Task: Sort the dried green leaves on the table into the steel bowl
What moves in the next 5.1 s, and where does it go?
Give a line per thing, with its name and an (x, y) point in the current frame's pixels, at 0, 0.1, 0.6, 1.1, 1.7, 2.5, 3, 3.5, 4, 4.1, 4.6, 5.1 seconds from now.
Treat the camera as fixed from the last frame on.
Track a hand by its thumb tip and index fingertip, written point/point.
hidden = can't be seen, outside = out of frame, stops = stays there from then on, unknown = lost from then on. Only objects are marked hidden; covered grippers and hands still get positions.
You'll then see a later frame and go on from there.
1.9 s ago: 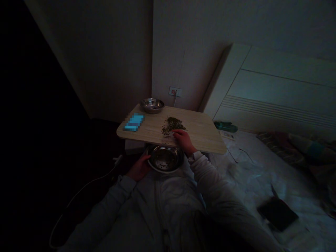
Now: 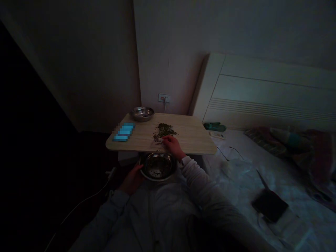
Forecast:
right hand: (161, 141)/(160, 140) (161, 141)/(160, 139) (162, 141)/(160, 139) (161, 141)/(159, 140) (160, 141)/(159, 140) (159, 142)/(158, 140) (159, 143)/(158, 140) (159, 142)/(157, 141) (159, 143)/(157, 141) (159, 143)/(157, 141) (161, 140)/(160, 138) (167, 135)/(167, 134)

